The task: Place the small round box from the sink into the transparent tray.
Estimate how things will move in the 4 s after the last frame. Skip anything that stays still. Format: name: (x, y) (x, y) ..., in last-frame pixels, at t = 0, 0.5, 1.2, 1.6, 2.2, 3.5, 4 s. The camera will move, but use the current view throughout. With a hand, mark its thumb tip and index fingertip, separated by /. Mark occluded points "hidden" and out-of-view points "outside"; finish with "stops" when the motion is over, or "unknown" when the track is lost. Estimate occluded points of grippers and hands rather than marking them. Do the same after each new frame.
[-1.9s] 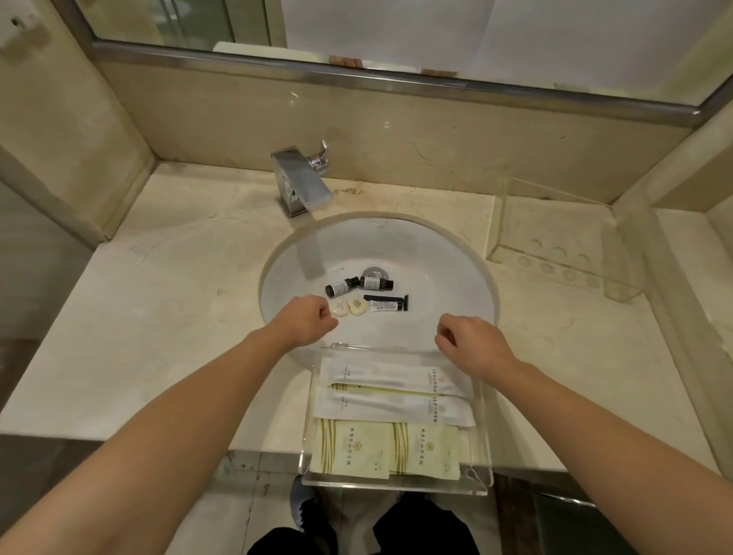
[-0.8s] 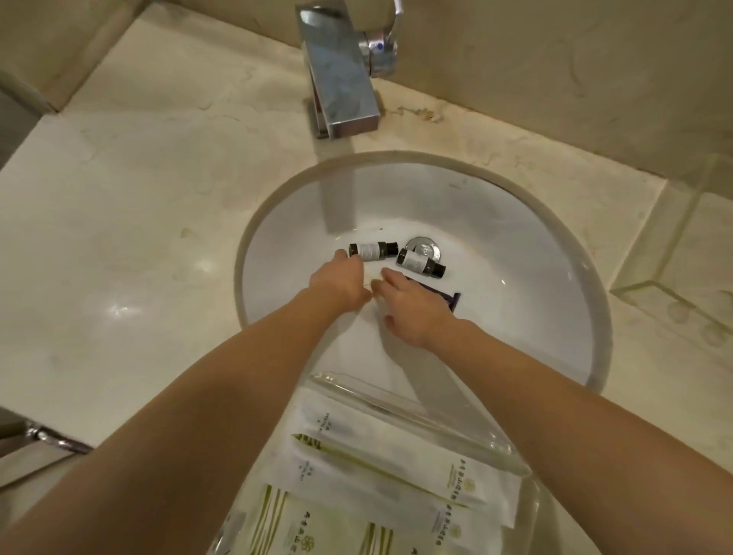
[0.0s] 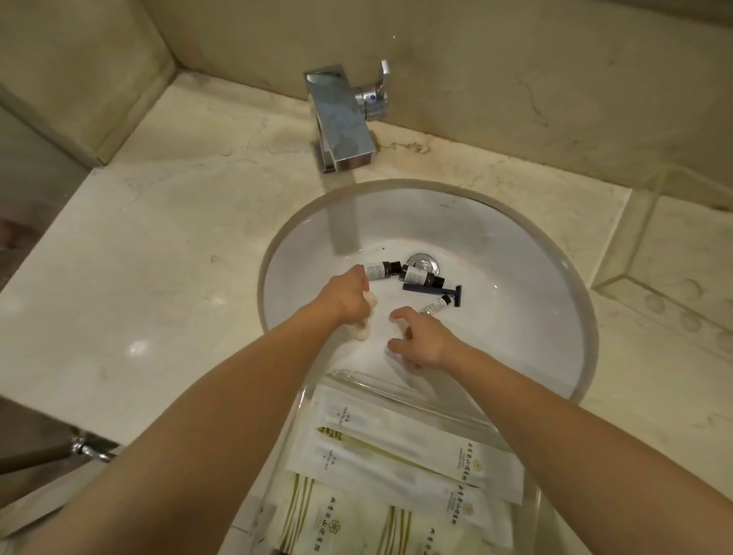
small round white box: (369, 300) (343, 306) (332, 293) (345, 324) (318, 501) (305, 534) (304, 531)
small round white box: (360, 332) (354, 319) (425, 318) (467, 413) outside outside (347, 541)
left hand: (364, 306)/(364, 290) (337, 309)/(346, 296) (325, 296)/(334, 284) (340, 329)/(362, 310) (312, 514)/(329, 481) (308, 534)/(297, 506) (331, 448)/(309, 438)
right hand: (387, 345)/(393, 318) (364, 327)/(362, 307) (420, 321)/(426, 316) (463, 342)/(450, 339) (385, 503)/(372, 479) (334, 554)/(343, 521) (348, 484)/(355, 482)

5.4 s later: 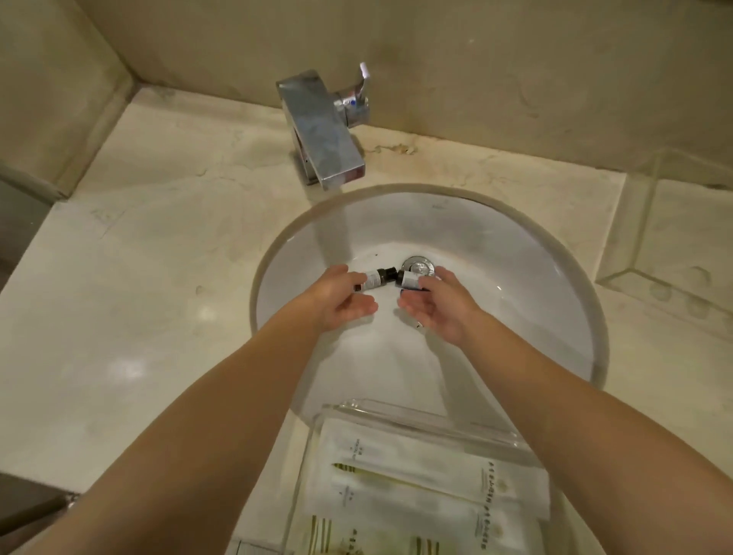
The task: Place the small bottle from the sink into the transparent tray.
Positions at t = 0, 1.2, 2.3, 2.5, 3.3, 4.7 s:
small dark bottle with white label: (373, 278) (365, 305) (349, 441) (347, 467) (344, 530) (341, 506)
small dark bottle with white label: (412, 280) (415, 323) (436, 478) (437, 490) outside (417, 533)
left hand: (365, 280)/(350, 270) (362, 318)/(364, 294) (347, 453)/(355, 433) (345, 468)/(346, 469) (342, 551)/(333, 515) (347, 525)/(354, 481)
right hand: (416, 284)/(419, 274) (420, 326)/(423, 316) (439, 488)/(428, 448) (439, 502)/(436, 464) outside/(416, 530) (402, 548)/(419, 499)

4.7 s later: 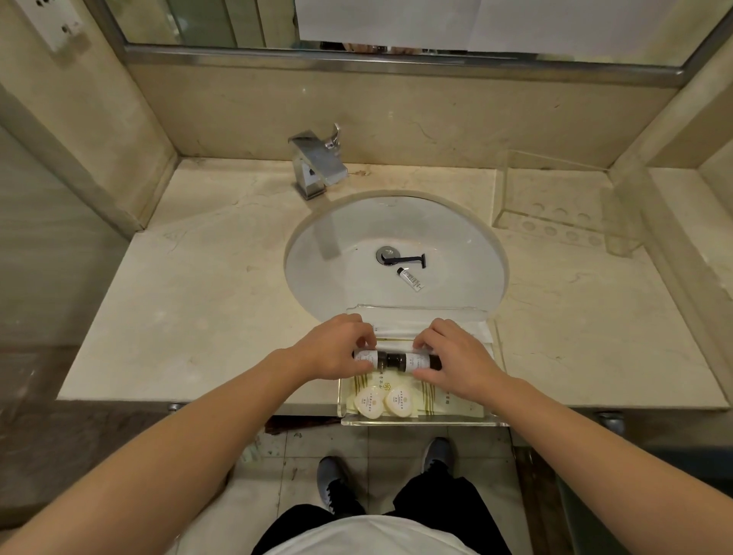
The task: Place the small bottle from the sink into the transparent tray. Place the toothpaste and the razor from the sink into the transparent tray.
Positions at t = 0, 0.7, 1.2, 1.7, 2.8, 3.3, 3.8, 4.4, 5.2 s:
small white toothpaste tube: (409, 278) (409, 278) (409, 278) (413, 284) (399, 251) (424, 276) (432, 330) (439, 358) (446, 386)
dark blue razor: (404, 260) (404, 260) (404, 260) (407, 257) (430, 229) (445, 280) (447, 388) (457, 410) (457, 410)
left hand: (375, 361)/(374, 343) (373, 291)/(375, 294) (389, 273)/(390, 276) (408, 282)/(408, 277) (397, 257)/(403, 250) (408, 286)/(415, 276) (411, 334)/(420, 327) (419, 354)/(422, 344) (409, 333)/(400, 326)
right hand: (409, 368)/(414, 345) (444, 295)/(442, 301) (439, 288)/(438, 290) (423, 276)/(422, 274) (430, 252)/(426, 246) (457, 298)/(455, 292) (470, 387)/(469, 386) (450, 366)/(471, 359) (452, 391)/(459, 380)

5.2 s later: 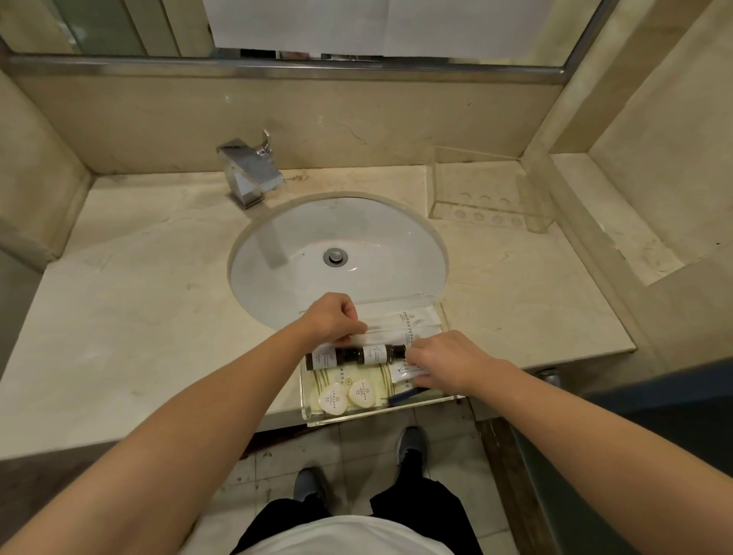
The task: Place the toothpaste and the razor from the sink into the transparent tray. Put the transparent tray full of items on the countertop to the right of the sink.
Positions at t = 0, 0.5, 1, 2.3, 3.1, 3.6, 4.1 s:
small round white box: (333, 398) (333, 398) (333, 398) (449, 273) (469, 244) (474, 224) (479, 220)
small round white box: (362, 392) (362, 392) (362, 392) (466, 278) (486, 250) (484, 235) (489, 229)
small dark bottle with white label: (326, 358) (326, 358) (326, 358) (443, 247) (465, 221) (466, 206) (469, 204)
small dark bottle with white label: (378, 354) (378, 354) (378, 354) (483, 254) (502, 229) (500, 217) (502, 211)
small white toothpaste tube: (404, 371) (410, 374) (410, 374) (508, 276) (523, 250) (517, 239) (522, 229)
dark blue razor: (409, 394) (409, 394) (409, 394) (541, 268) (560, 237) (552, 226) (555, 216)
transparent tray with toiletry packets: (379, 360) (379, 360) (380, 357) (477, 266) (492, 243) (494, 232) (496, 224)
left hand: (363, 326)/(354, 321) (312, 310)/(304, 301) (300, 327)/(297, 333) (430, 222)/(429, 236) (448, 208)/(449, 220) (459, 207)/(458, 225) (466, 210)/(459, 219)
right hand: (410, 374)/(415, 362) (404, 344)/(417, 346) (448, 325)/(449, 325) (540, 257)/(527, 257) (551, 234)/(542, 243) (544, 226)/(537, 236) (548, 211)/(540, 233)

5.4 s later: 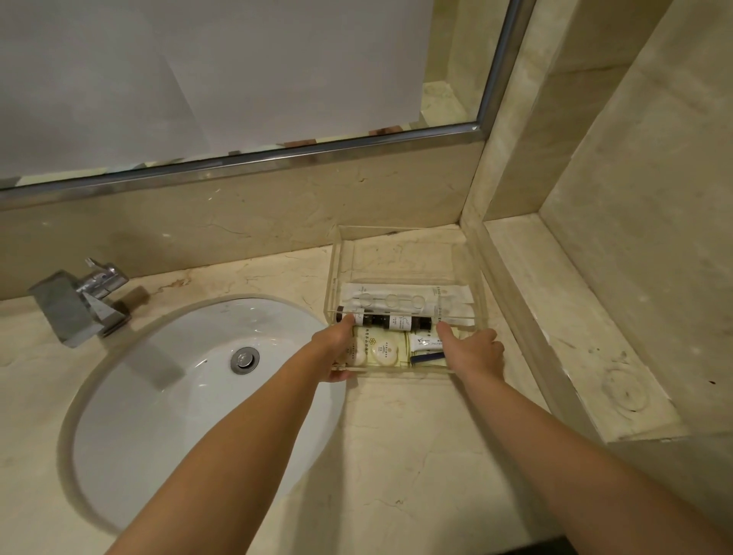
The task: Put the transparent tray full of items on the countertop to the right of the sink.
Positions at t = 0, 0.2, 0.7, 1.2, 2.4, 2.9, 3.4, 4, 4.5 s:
small round white box: (357, 353) (358, 353) hidden hidden hidden (356, 327) (357, 322) hidden hidden
small round white box: (385, 351) (385, 350) (385, 349) (385, 347) (385, 337) (385, 328) (385, 322) (409, 288) (409, 285)
small dark bottle with white label: (355, 317) (354, 314) (355, 314) (355, 311) (357, 303) (357, 297) (357, 290) (371, 271) (372, 266)
small dark bottle with white label: (403, 323) (402, 321) (403, 321) (404, 320) (403, 307) (402, 300) (403, 293) (415, 263) (412, 259)
small white toothpaste tube: (426, 342) (427, 340) (427, 340) (420, 339) (429, 330) (431, 321) (430, 314) (442, 274) (441, 269)
dark blue razor: (429, 357) (430, 354) (431, 353) (423, 353) (428, 342) (432, 332) (433, 324) (452, 281) (450, 275)
transparent tray with toiletry packets: (407, 328) (406, 327) (406, 325) (406, 324) (406, 314) (406, 305) (405, 298) (415, 266) (413, 263)
left hand: (354, 313)/(356, 341) (346, 314)/(355, 342) (372, 318)/(337, 337) (370, 316)/(332, 334) (345, 316)/(333, 327) (343, 312)/(327, 315) (346, 311)/(328, 310) (370, 295)/(370, 293) (378, 281)/(375, 276)
right hand: (441, 324)/(483, 334) (443, 321)/(484, 331) (447, 332)/(478, 336) (427, 329)/(486, 327) (459, 315)/(492, 337) (468, 326)/(470, 341) (466, 321)/(467, 337) (449, 296)/(443, 299) (423, 292)/(456, 284)

